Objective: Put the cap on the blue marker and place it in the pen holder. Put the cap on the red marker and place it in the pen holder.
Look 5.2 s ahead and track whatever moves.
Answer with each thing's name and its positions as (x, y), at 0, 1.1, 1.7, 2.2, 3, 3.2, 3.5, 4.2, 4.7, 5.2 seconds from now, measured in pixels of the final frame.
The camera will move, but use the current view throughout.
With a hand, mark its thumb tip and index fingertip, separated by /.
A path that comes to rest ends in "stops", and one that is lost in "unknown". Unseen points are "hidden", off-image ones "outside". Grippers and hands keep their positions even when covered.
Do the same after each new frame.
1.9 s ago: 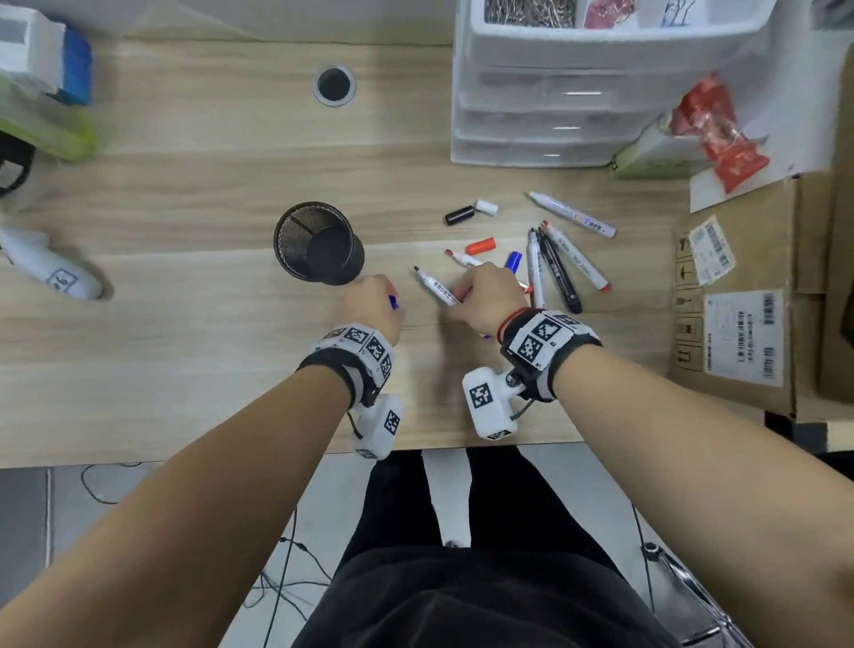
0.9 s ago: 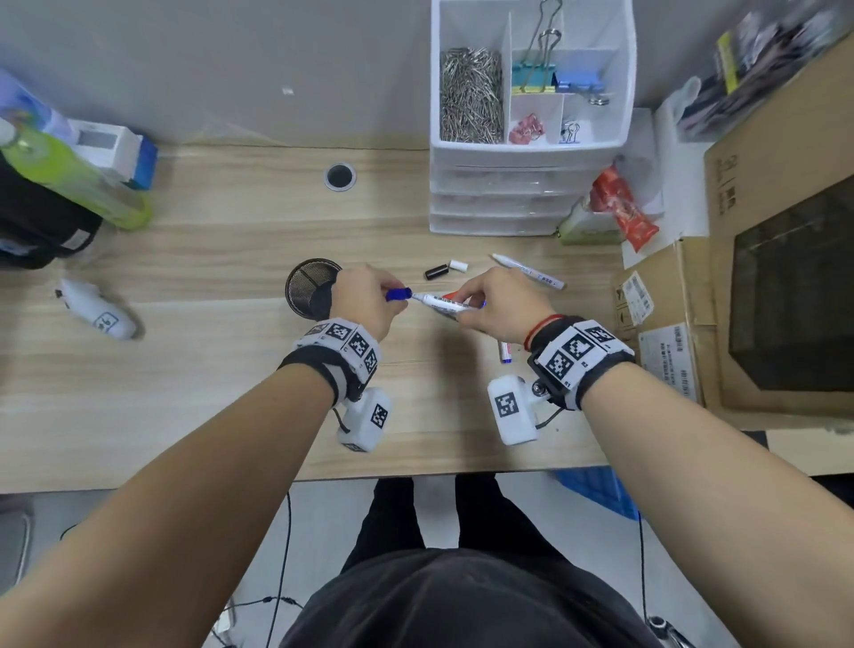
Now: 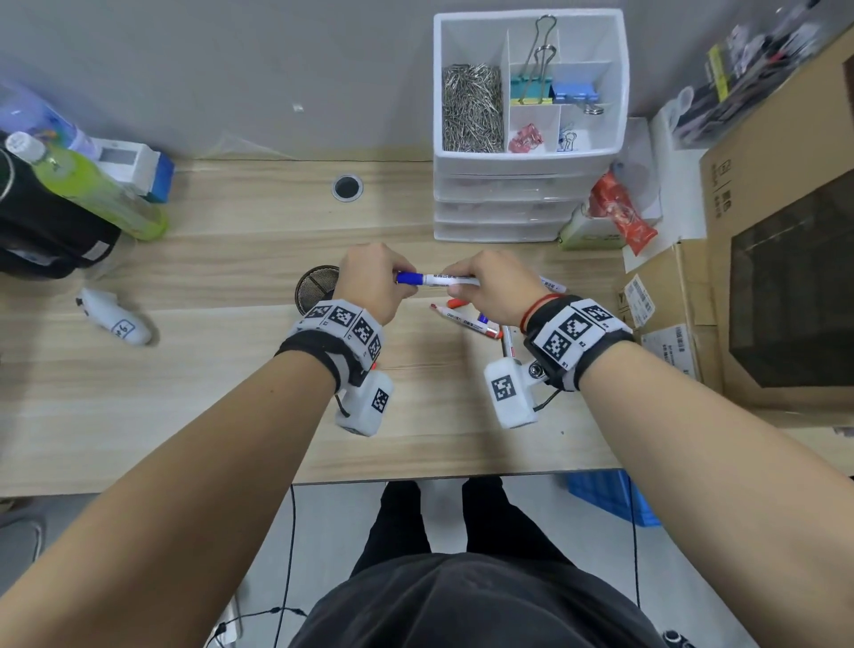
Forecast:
blue whiteboard marker: (447, 281) (448, 243) (378, 313) (344, 351) (300, 267) (303, 266) (309, 264) (308, 256) (325, 277) (281, 259)
blue marker cap: (408, 278) (437, 228) (385, 301) (345, 338) (301, 240) (308, 240) (318, 237) (310, 224) (318, 245) (261, 234)
red whiteboard marker: (467, 322) (467, 322) (451, 314) (446, 333) (381, 246) (373, 249) (372, 251) hidden hidden (300, 278)
red marker cap: hidden hidden (373, 359) (357, 353) (321, 254) (329, 256) (337, 261) (329, 260) (359, 245) (268, 229)
left hand: (416, 284)/(417, 275) (447, 284)/(441, 263) (384, 315)/(379, 328) (366, 354)/(357, 366) (317, 255)/(331, 250) (320, 257)/(331, 252) (331, 258)/(341, 255) (359, 274)/(351, 263) (378, 283)/(361, 264) (291, 237)/(297, 245)
right hand: (450, 286)/(437, 278) (427, 204)/(452, 261) (457, 316)/(459, 317) (449, 332)/(459, 334) (386, 245)/(384, 255) (377, 247)/(373, 253) (372, 247)/(376, 264) (316, 248)/(385, 284) (345, 221)/(384, 282) (434, 275)/(447, 296)

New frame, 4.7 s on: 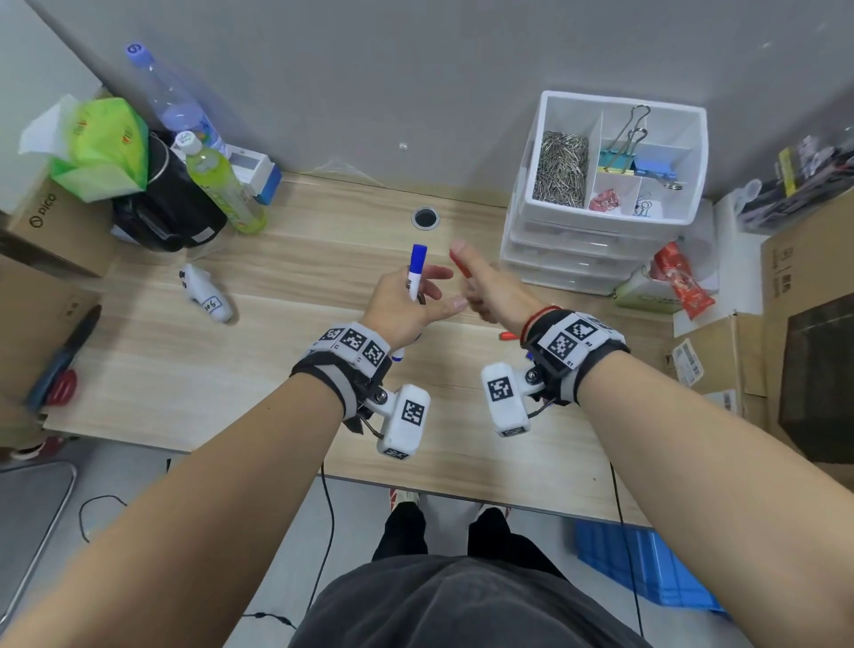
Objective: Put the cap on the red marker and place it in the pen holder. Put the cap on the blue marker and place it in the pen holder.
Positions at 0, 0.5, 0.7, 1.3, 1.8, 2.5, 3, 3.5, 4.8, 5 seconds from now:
blue whiteboard marker: (414, 286) (371, 266) (377, 274) (385, 293) (391, 309) stops
blue marker cap: (418, 258) (362, 242) (366, 250) (369, 274) (372, 293) stops
red whiteboard marker: hidden (382, 285) (392, 284) (396, 293) (398, 301) stops
red marker cap: (459, 262) (371, 238) (379, 249) (379, 269) (378, 285) stops
red whiteboard marker: hidden hidden hidden hidden (587, 348) (560, 313) (543, 319) hidden hidden hidden
red marker cap: (507, 335) (507, 335) (507, 335) (507, 335) (512, 333) (513, 316) (511, 319) hidden (529, 335) (532, 336)
blue whiteboard marker: (550, 362) (550, 362) (550, 362) (550, 362) (550, 362) (550, 362) (550, 362) (550, 362) (584, 334) (590, 334)
left hand: (465, 298)/(450, 280) (388, 248)/(391, 256) (400, 257)/(404, 263) (428, 261)/(432, 249) (511, 339)/(510, 326) (508, 317)/(511, 313) (510, 320)/(519, 315) (529, 332)/(528, 288) (552, 353)/(526, 347) (541, 351)/(528, 348)
right hand: (452, 240)/(471, 298) (502, 303)/(510, 325) (509, 308)/(509, 326) (550, 318)/(542, 315) (584, 339)/(588, 343) (560, 325)/(546, 327) (543, 327)/(527, 329) (533, 300)/(560, 340) (571, 356)/(582, 359) (597, 348)/(587, 339)

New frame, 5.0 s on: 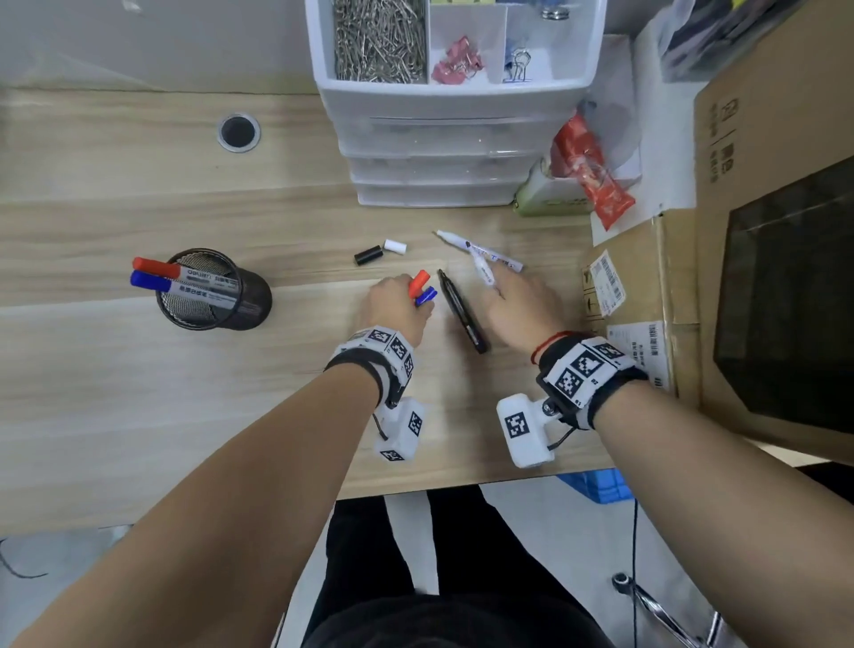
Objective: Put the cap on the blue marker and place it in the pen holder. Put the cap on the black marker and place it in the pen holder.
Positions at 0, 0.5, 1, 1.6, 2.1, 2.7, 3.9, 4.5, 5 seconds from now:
red whiteboard marker: hidden hidden hidden (322, 301) hidden hidden (286, 286) hidden hidden
red marker cap: (418, 282) (376, 272) (365, 274) (322, 269) (306, 269) (357, 238) (286, 257) (289, 258) (325, 242)
blue whiteboard marker: (484, 270) (438, 284) (418, 285) (386, 286) hidden hidden (296, 284) (307, 289) (347, 321)
blue marker cap: (426, 297) (393, 281) (390, 294) (367, 267) (315, 274) (362, 249) (302, 265) (313, 261) (334, 243)
black marker: (463, 311) (463, 311) (463, 311) (461, 312) (459, 313) (446, 276) (370, 271) (354, 262) (342, 255)
black marker cap: (368, 254) (368, 254) (368, 254) (368, 254) (368, 254) (371, 255) (323, 278) (334, 255) (341, 239)
left hand: (431, 300)/(415, 298) (388, 286)/(389, 278) (389, 302)/(392, 289) (382, 296)/(364, 276) (333, 267)/(324, 302) (376, 259)/(360, 250) (328, 280)/(326, 265) (362, 287)/(345, 268) (362, 247)/(349, 268)
right hand: (494, 289)/(484, 274) (453, 290)/(452, 298) (404, 284)/(442, 318) (368, 241)/(380, 318) (445, 309)/(459, 320) (450, 297)/(456, 293) (372, 281)/(374, 273) (367, 239)/(411, 287) (423, 241)/(430, 256)

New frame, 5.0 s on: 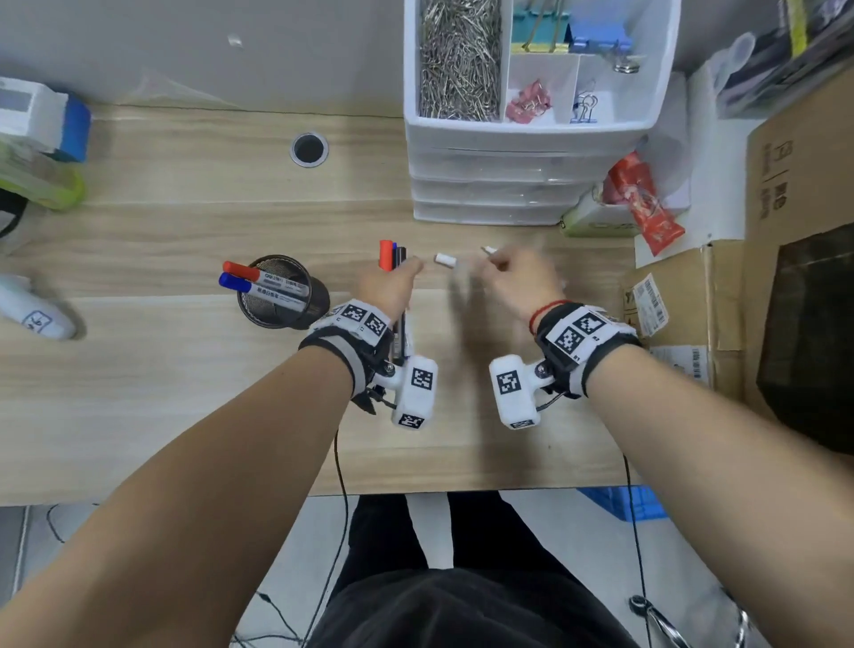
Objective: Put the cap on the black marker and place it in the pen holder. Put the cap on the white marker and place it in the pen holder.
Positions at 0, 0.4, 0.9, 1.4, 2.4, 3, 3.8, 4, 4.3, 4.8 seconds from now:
red whiteboard marker: hidden hidden hidden hidden (153, 363) (225, 322) hidden hidden hidden hidden
red marker cap: (387, 254) (430, 244) (418, 235) (376, 227) (95, 282) (139, 269) hidden hidden hidden hidden
blue marker cap: (395, 255) (426, 236) (415, 226) (379, 213) (108, 274) (145, 258) hidden hidden hidden hidden
black marker: (402, 267) hidden hidden hidden (157, 368) (220, 307) hidden hidden hidden hidden
black marker cap: (402, 253) (433, 257) (423, 247) (377, 244) (119, 288) (158, 266) hidden hidden hidden hidden
white paint marker: (491, 251) (511, 266) (491, 260) (432, 250) (278, 289) (269, 293) hidden hidden hidden hidden
white marker cap: (446, 261) (448, 260) (440, 247) (401, 246) (251, 222) (262, 273) (272, 261) (275, 258) (278, 253) (293, 235)
left hand: (420, 260)/(408, 279) (446, 262)/(436, 250) (440, 251)/(439, 245) (399, 251)/(402, 241) (165, 273)/(165, 289) (188, 230)/(209, 266) (183, 232)/(200, 245) (229, 309)/(235, 276) (247, 287)/(258, 275) (257, 285)/(250, 290)
right hand: (476, 257)/(479, 270) (530, 280)/(521, 269) (499, 272)/(497, 263) (441, 258)/(440, 254) (229, 230)/(258, 283) (266, 294)/(263, 275) (252, 305)/(248, 270) (280, 288)/(267, 261) (262, 293)/(260, 254) (248, 279)/(263, 262)

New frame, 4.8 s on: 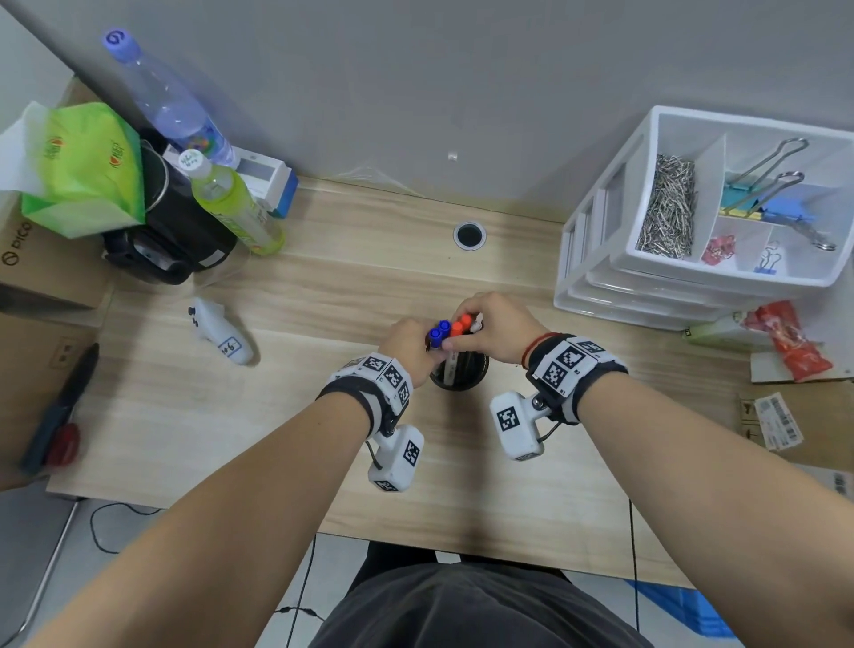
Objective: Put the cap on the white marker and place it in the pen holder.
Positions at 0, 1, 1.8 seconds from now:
black marker: hidden (482, 313) (527, 210)
black marker cap: hidden (491, 291) (537, 191)
white paint marker: hidden (492, 312) (537, 208)
white marker cap: (478, 313) (504, 286) (548, 182)
black mesh pen holder: (459, 363) (473, 325) (516, 226)
left hand: (446, 351)/(443, 355) (455, 302)/(454, 288) (505, 223)/(498, 192)
right hand: (444, 345)/(455, 333) (500, 312)/(498, 316) (538, 223)/(536, 219)

